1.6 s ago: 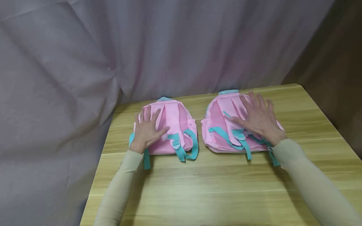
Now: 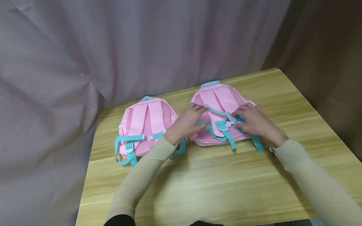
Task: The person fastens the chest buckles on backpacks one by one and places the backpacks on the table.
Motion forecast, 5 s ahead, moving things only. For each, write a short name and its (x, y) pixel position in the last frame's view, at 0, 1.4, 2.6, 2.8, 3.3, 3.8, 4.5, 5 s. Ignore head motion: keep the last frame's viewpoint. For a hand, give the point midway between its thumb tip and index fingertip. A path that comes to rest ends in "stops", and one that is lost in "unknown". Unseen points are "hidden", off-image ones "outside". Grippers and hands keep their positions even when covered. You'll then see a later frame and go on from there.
left hand: (213, 115) (231, 117) (226, 117) (227, 117) (227, 116) (228, 115) (229, 117) (227, 118)

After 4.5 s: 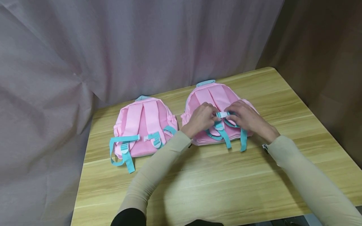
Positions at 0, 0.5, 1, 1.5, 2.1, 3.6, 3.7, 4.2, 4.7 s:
left hand: (225, 117) (222, 117) (213, 120) (189, 120) (159, 130) (143, 135) (143, 135) (141, 134) (141, 133)
right hand: (231, 115) (231, 118) (222, 114) (200, 120) (178, 132) (156, 137) (157, 137) (156, 136) (153, 134)

